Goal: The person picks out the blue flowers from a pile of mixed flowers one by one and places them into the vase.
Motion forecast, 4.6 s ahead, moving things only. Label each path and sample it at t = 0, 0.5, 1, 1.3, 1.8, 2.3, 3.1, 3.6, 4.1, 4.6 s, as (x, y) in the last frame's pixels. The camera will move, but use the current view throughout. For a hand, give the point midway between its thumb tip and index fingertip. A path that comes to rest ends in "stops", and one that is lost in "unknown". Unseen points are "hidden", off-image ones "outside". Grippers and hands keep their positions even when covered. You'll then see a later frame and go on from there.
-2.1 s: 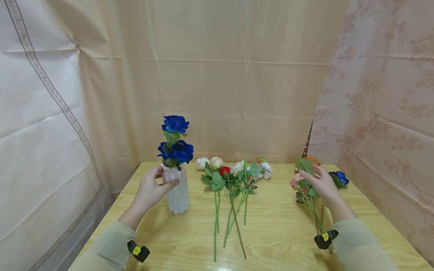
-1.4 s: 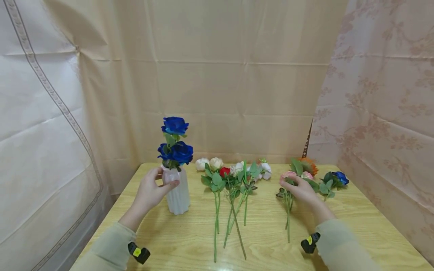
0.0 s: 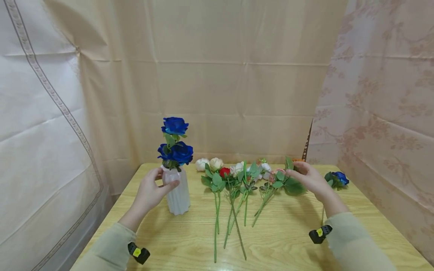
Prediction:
blue rose: (334, 181) (334, 181) (334, 181) (334, 181) (334, 181) (334, 181) (332, 184) (331, 184) (327, 183) (324, 182)
right hand: (290, 166) (305, 165) (318, 177) (320, 187) (323, 205) (322, 206) (325, 207) (326, 208) (324, 208) (320, 202)

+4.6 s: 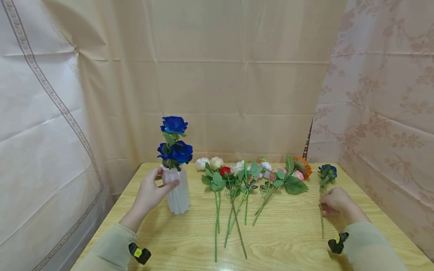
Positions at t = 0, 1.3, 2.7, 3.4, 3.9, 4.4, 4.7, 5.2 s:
blue rose: (325, 181) (315, 151) (301, 141) (281, 141) (265, 141) stops
right hand: (321, 201) (306, 174) (289, 168) (271, 169) (258, 170) stops

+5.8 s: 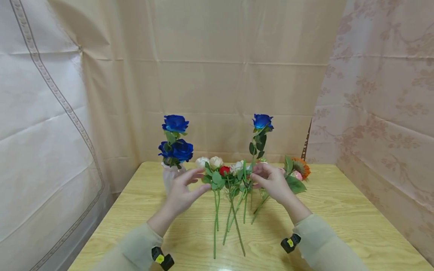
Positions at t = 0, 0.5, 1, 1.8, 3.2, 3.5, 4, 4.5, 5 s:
blue rose: (258, 142) (255, 143) (252, 144) (248, 145) (245, 147) (243, 147) (236, 145) (224, 145) (211, 146)
left hand: (207, 178) (220, 168) (231, 164) (238, 159) (241, 162) (240, 161) (233, 161) (222, 162) (209, 165)
right hand: (252, 174) (249, 175) (246, 176) (242, 177) (239, 179) (241, 176) (244, 172) (244, 172) (240, 174)

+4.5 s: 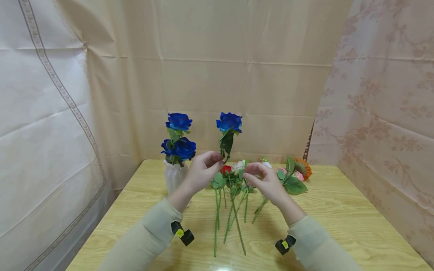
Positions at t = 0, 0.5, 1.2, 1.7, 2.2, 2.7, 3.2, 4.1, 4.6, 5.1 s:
blue rose: (227, 144) (214, 144) (191, 142) (173, 136) (155, 126) (135, 111) (126, 99) (130, 90) (141, 100) (148, 115)
left hand: (224, 161) (212, 164) (193, 162) (179, 157) (162, 146) (147, 133) (139, 121) (141, 110) (149, 119) (152, 129)
right hand: (246, 172) (242, 173) (237, 174) (236, 174) (234, 172) (234, 168) (234, 167) (229, 161) (222, 159) (213, 164)

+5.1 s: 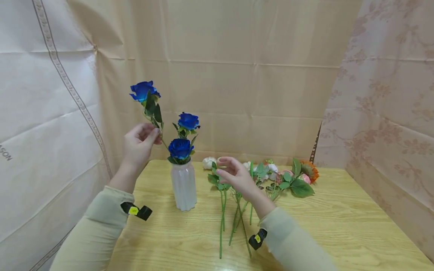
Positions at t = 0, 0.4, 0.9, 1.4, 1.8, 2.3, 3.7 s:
blue rose: (155, 116) (157, 127) (160, 137) (164, 143) (163, 143) (159, 144) (159, 146)
left hand: (159, 130) (161, 140) (167, 152) (172, 159) (171, 157) (167, 159) unknown

